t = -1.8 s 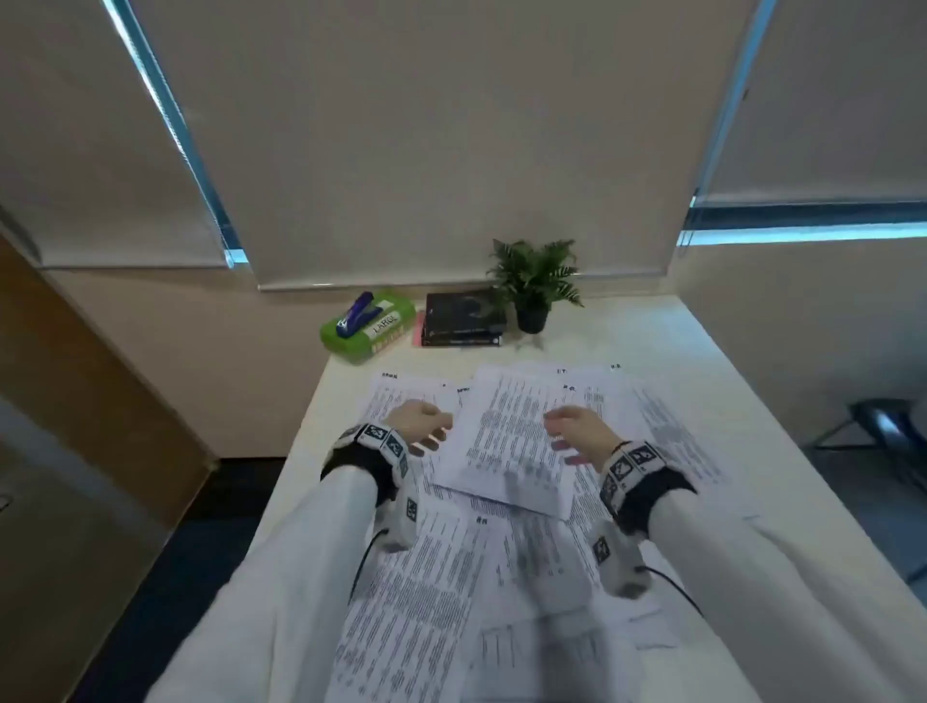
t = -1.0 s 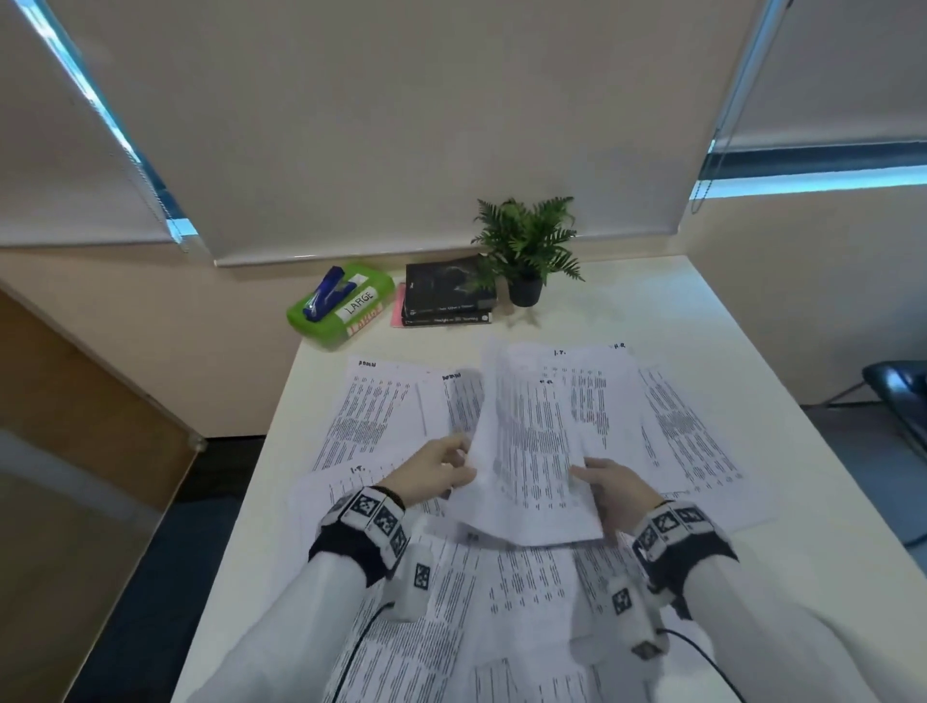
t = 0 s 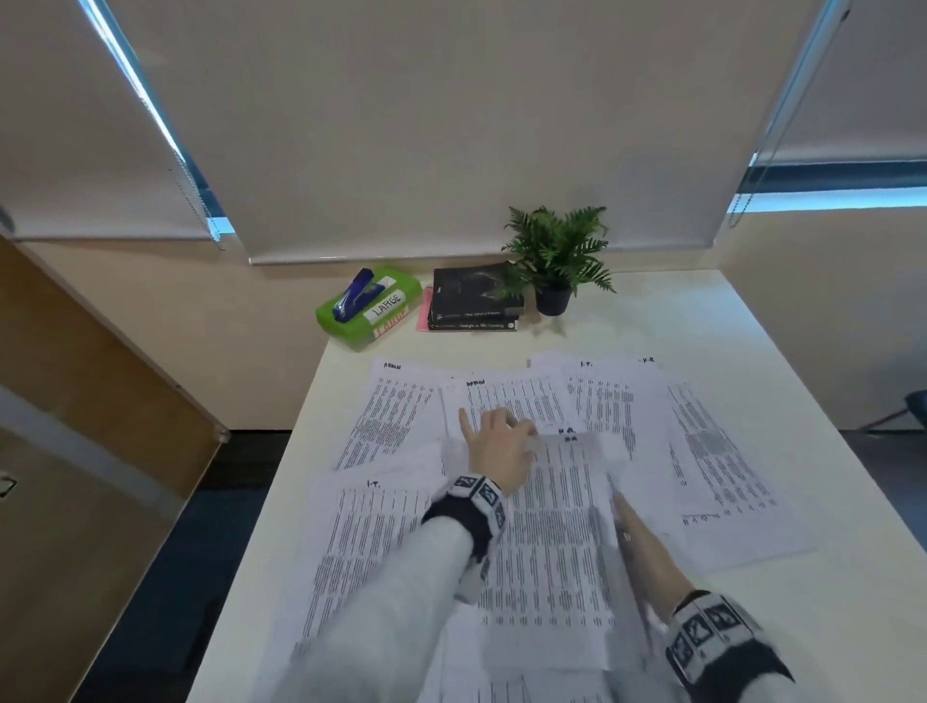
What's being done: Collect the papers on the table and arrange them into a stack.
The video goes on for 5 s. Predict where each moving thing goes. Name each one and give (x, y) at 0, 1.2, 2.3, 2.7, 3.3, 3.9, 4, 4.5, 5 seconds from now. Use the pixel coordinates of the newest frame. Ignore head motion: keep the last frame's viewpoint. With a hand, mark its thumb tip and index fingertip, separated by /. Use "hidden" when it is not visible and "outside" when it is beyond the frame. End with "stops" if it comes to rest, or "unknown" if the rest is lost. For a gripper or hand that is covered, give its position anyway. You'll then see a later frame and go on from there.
bundle of printed sheets: (547, 544) (403, 556) (394, 565) (378, 562) (373, 536) (500, 575) (539, 582) (427, 588) (395, 588)
printed sheet marked Admin: hidden (575, 568) (575, 568) (575, 568) (574, 572) (659, 481) (619, 547) hidden hidden
left hand: (532, 451)/(534, 430) (330, 533)/(287, 531) (316, 574)/(296, 566) (303, 558)/(287, 524) (286, 526)/(291, 503) (433, 573)/(411, 536) (443, 551)/(424, 533) (362, 572)/(319, 547) (329, 591)/(297, 560)
right hand: (606, 503)/(592, 517) (465, 565)/(481, 532) (449, 554)/(468, 521) (490, 529)/(506, 496) (610, 562)/(660, 534) (663, 487)/(673, 477) (621, 533)/(621, 518) (599, 573)/(628, 569) (569, 612)/(579, 582)

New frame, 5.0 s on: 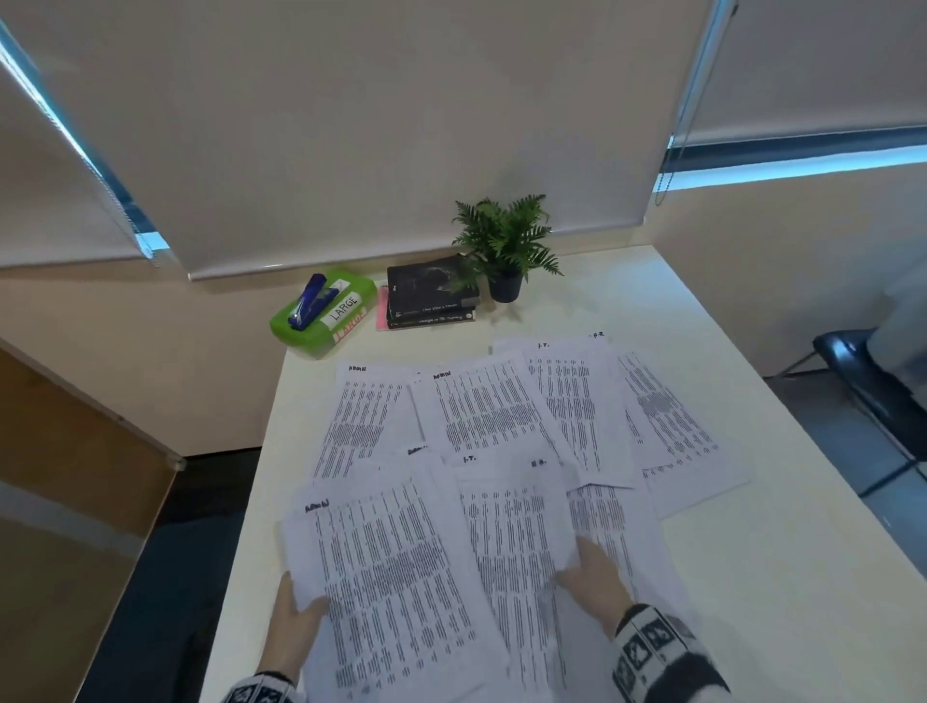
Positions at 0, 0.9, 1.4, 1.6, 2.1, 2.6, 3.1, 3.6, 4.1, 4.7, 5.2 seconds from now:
bundle of printed sheets: (391, 580) (419, 538) hidden hidden hidden (401, 545) (404, 544) (402, 556) (441, 540) (446, 526) (462, 536)
printed sheet marked Admin: (485, 410) (495, 422) hidden hidden hidden (586, 534) (568, 539) (558, 458) hidden hidden hidden
printed sheet marked H.R.: hidden hidden hidden hidden hidden (576, 385) (576, 385) (575, 396) (574, 405) (596, 408) (633, 429)
left hand: (326, 593)/(288, 571) (352, 560)/(328, 543) unknown
right hand: (555, 572)/(561, 543) (546, 435)/(573, 418) unknown

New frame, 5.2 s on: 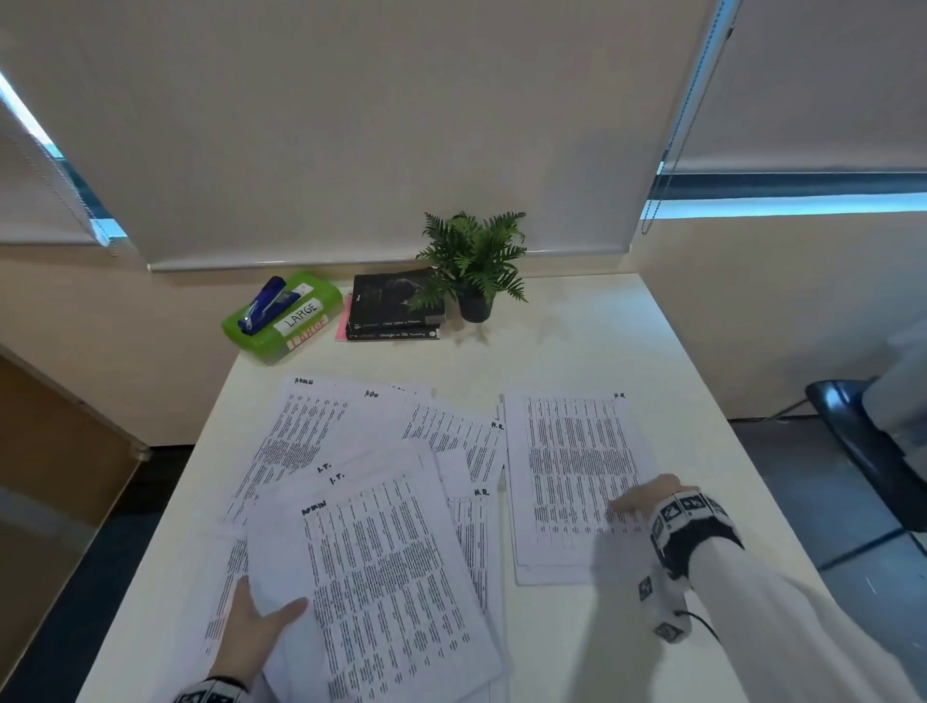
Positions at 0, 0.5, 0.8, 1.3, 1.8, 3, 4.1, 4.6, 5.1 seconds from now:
stack of printed papers: hidden hidden hidden hidden (353, 581) (430, 620) (404, 599) (407, 592) (374, 581)
bundle of printed sheets: (380, 580) (395, 576) (396, 589) (394, 569) (542, 526) (667, 543) stops
printed sheet marked H.R.: (579, 478) (622, 394) (429, 540) hidden hidden hidden hidden hidden hidden
left hand: (308, 599)/(271, 571) (314, 598)/(280, 565) (279, 567)/(264, 566) (318, 587)/(287, 545) (467, 509)/(446, 484) (377, 566)/(370, 527) (301, 567)/(289, 539) (351, 574)/(340, 557) (307, 591)/(286, 576)
right hand: (612, 491)/(643, 504) (679, 460)/(684, 432) (503, 554)/(507, 528) (451, 570)/(466, 517) (601, 529)/(606, 494) (507, 594)/(518, 575) (491, 584)/(507, 563) (494, 590)/(521, 562) (456, 573)/(480, 551)

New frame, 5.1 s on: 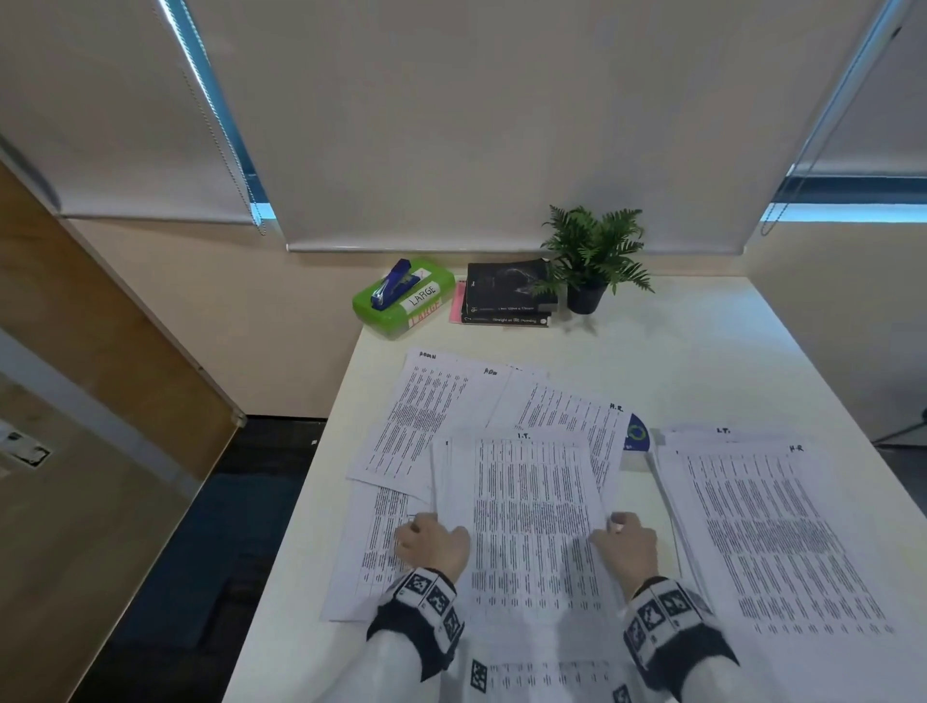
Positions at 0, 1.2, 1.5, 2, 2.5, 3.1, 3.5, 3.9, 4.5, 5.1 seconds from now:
stack of printed papers: (530, 529) (549, 460) (544, 449) (534, 456) (528, 427) (447, 433) (447, 429) (498, 443) (525, 449) (492, 460)
left hand: (458, 535)/(433, 521) (470, 421)/(437, 411) (485, 410)/(468, 407) (448, 448)/(457, 440) (468, 418)/(456, 388) (392, 425)/(376, 418) (394, 413)/(394, 411) (449, 443)/(436, 434) (487, 441)/(475, 389) (432, 456)/(430, 445)
right hand: (593, 537)/(610, 522) (593, 484)/(611, 491) (603, 476)/(612, 473) (603, 487)/(594, 468) (592, 440)/(613, 445) (502, 435)/(524, 434) (486, 439)/(514, 424) (561, 446)/(580, 435) (560, 465)/(565, 467) (538, 461)/(564, 442)

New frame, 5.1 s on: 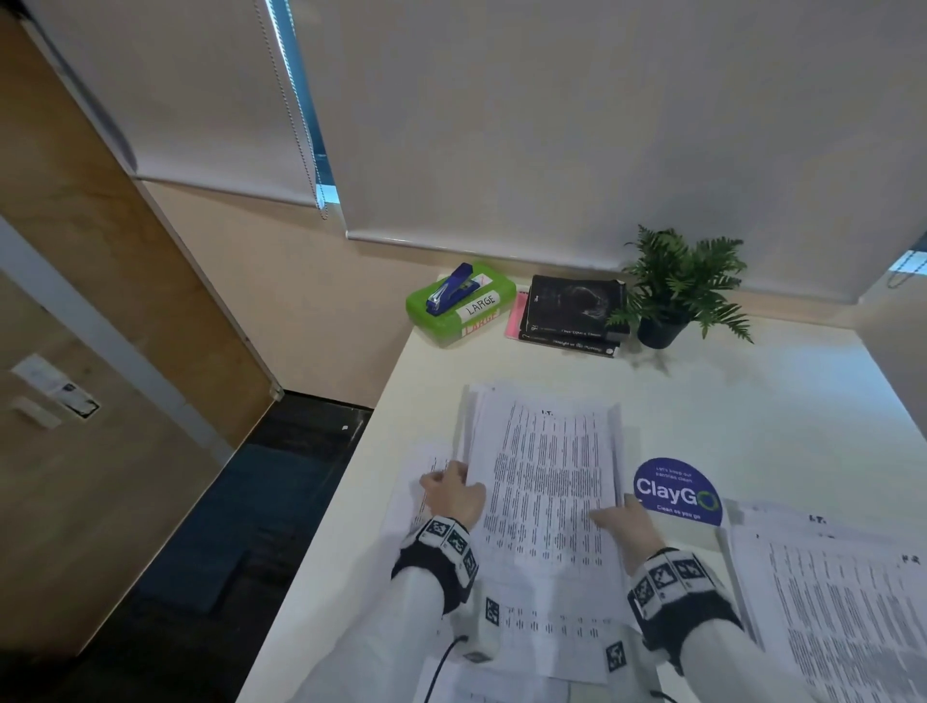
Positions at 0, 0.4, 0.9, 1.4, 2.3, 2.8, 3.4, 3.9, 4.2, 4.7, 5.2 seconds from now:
stack of printed papers: (543, 515) (576, 517) (469, 585) (484, 604) (850, 680) (855, 673) (674, 603) (676, 592) (672, 591) (683, 590) (685, 596)
left hand: (473, 492)/(472, 478) (508, 484)/(499, 434) (400, 570)/(363, 548) (419, 569)/(383, 551) (750, 604)/(723, 554) (761, 631)/(723, 613) (579, 547)/(565, 532) (583, 540)/(569, 514) (602, 557)/(563, 547) (620, 564)/(562, 544) (643, 551)/(584, 548)
right hand: (591, 519)/(622, 498) (615, 535)/(640, 522) (579, 610)/(596, 587) (562, 615)/(588, 603) outside outside (786, 598)/(782, 592) (756, 575)/(762, 578) (763, 574)/(770, 601) (760, 583)/(774, 593) (760, 608)/(768, 587)

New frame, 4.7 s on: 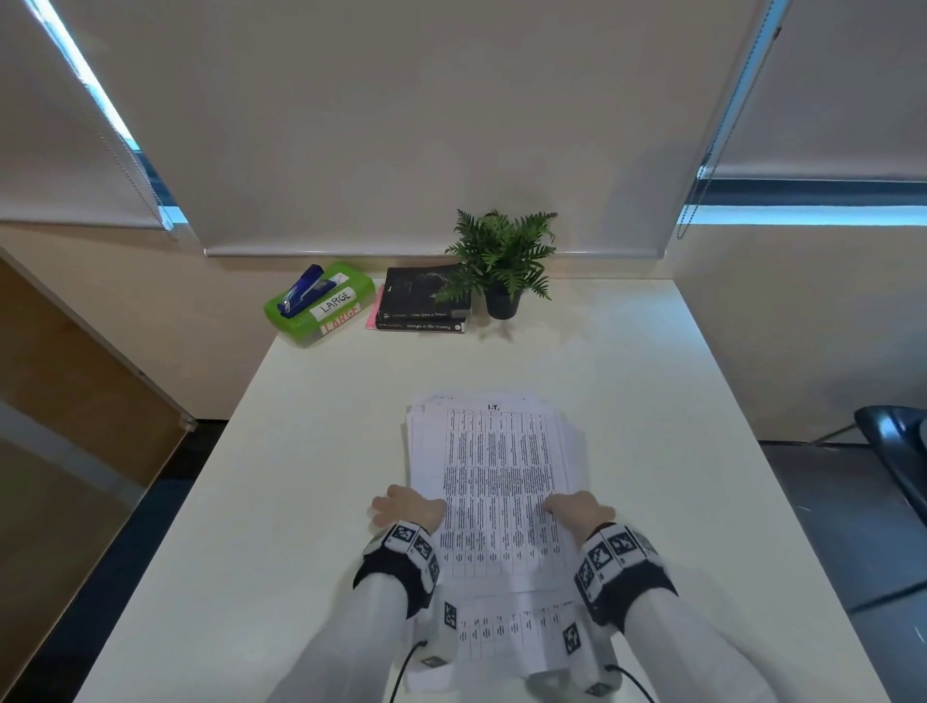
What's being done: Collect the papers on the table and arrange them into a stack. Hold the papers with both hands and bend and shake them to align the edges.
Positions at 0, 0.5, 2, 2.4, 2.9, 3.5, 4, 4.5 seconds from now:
stack of printed papers: (495, 522) (498, 526) (507, 409) (495, 417) (491, 409) (480, 412) stops
left hand: (438, 509)/(395, 503) (454, 494)/(420, 504) (454, 398)/(421, 374) (440, 399)/(404, 380) (441, 396)/(414, 376) (427, 397)/(402, 390) (435, 407)/(407, 394) (436, 369)/(390, 358)
right hand: (554, 501)/(575, 509) (552, 522)/(573, 505) (548, 415)/(570, 371) (539, 407)/(550, 373) (534, 396)/(553, 364) (527, 399)/(556, 369) (524, 412)/(555, 382) (536, 352)/(535, 297)

